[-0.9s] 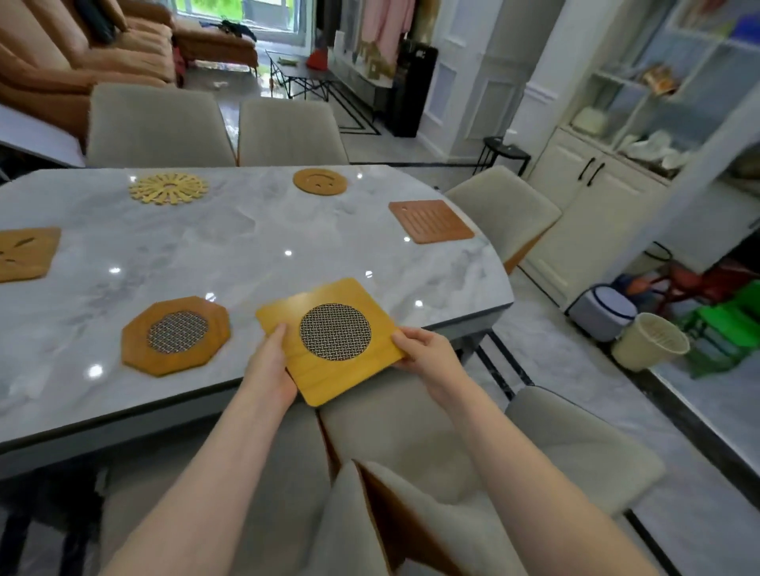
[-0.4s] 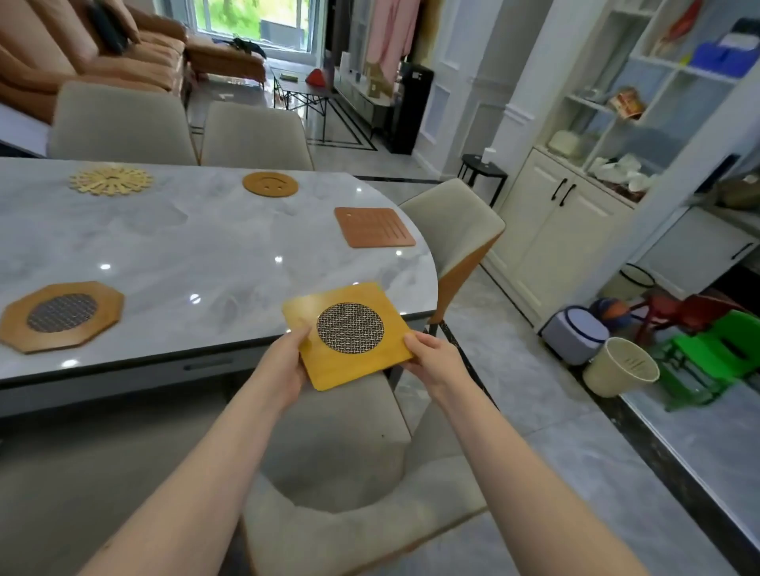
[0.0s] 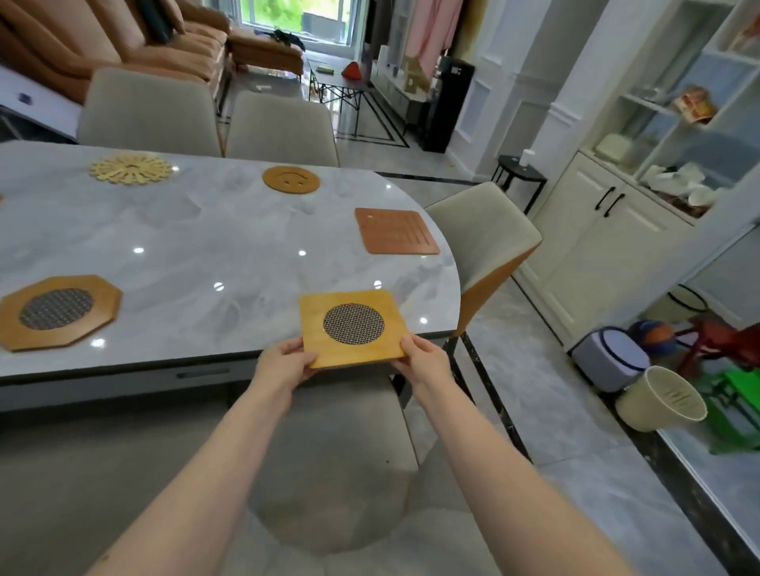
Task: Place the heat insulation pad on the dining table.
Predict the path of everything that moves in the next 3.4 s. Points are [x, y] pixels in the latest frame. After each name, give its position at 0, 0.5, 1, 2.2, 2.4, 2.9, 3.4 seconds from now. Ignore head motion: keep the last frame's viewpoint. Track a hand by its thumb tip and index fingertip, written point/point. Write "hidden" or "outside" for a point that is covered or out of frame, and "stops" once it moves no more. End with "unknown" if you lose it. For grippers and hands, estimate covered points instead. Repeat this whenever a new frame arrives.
square yellow wooden heat pad with mesh center: [353, 325] [312, 291] stops
left hand: [315, 356]/[312, 343] [281, 311]/[278, 303] [289, 329]/[280, 313] [287, 330]/[278, 306] [287, 331]/[279, 306] [288, 334]/[282, 314] [276, 337]/[289, 329]
right hand: [402, 340]/[399, 338] [342, 317]/[341, 307] [334, 319]/[341, 316] [347, 320]/[352, 309] [346, 319]/[352, 308] [347, 320]/[352, 309] [353, 324]/[350, 312]

